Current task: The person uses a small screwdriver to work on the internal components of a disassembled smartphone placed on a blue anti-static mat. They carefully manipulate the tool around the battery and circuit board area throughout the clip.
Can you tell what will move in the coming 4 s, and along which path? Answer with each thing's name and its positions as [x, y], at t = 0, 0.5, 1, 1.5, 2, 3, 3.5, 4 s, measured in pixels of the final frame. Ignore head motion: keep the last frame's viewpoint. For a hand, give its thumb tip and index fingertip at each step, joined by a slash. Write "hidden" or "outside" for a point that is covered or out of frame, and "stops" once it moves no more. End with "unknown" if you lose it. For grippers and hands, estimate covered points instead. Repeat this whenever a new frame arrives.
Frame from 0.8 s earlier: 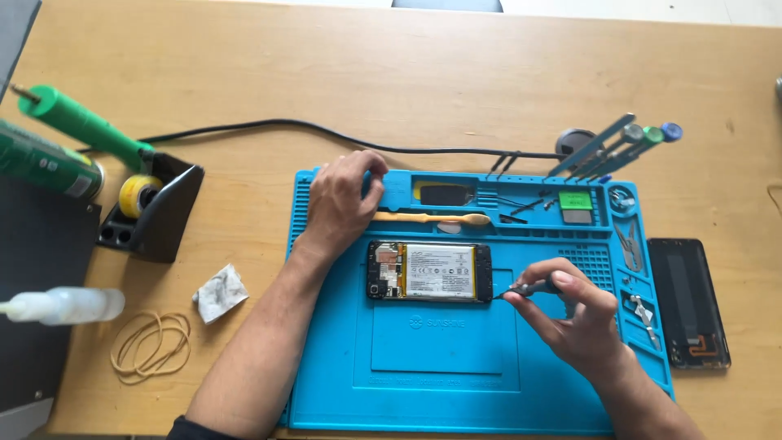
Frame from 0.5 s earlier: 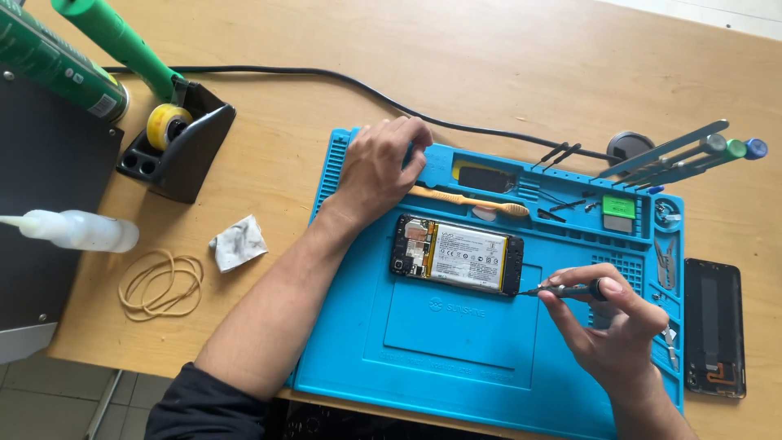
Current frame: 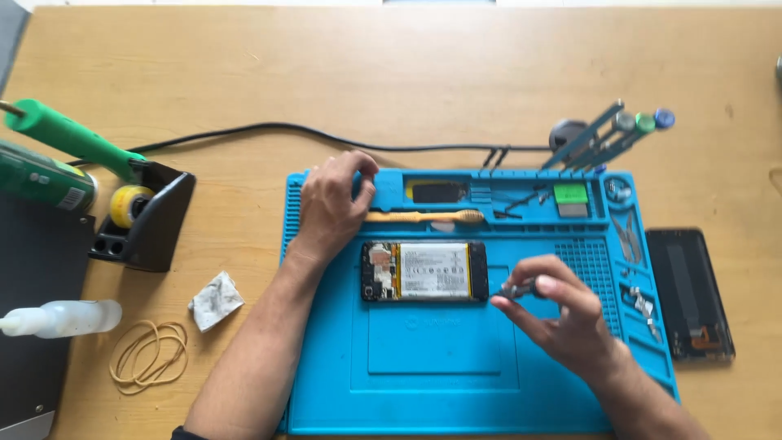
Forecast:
small dark precision screwdriver: [523, 290] [516, 286] [515, 283] [514, 279] [511, 286] [512, 283] [511, 277] [516, 276]
right hand: [498, 309]/[542, 286] [505, 305]/[539, 278] [504, 303]/[532, 266] [507, 300]/[533, 264] [506, 303]/[532, 274] [502, 305]/[527, 267] [501, 301]/[528, 261] [507, 300]/[533, 260]

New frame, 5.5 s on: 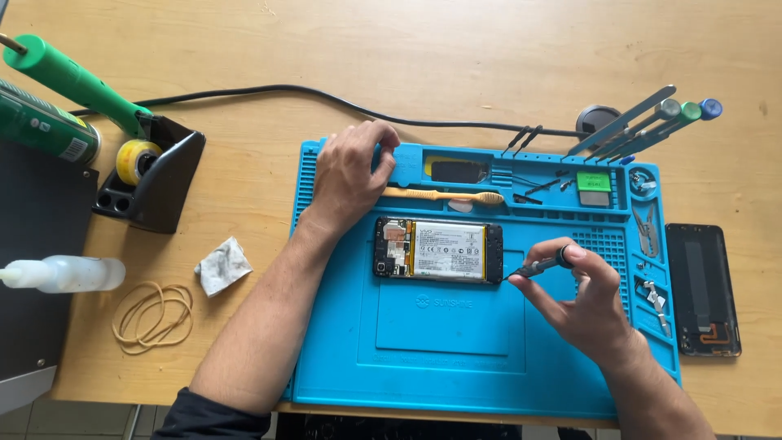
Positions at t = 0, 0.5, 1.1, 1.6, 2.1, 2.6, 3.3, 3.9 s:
small dark precision screwdriver: [539, 265] [540, 265] [538, 266] [542, 265] [540, 259] [539, 252] [746, 211] [756, 214]
right hand: [518, 277]/[568, 241] [525, 276]/[571, 235] [515, 282]/[565, 241] [520, 277]/[568, 245] [529, 272]/[570, 232] [520, 280]/[566, 229] [708, 215]/[732, 214] [736, 214]/[740, 212]

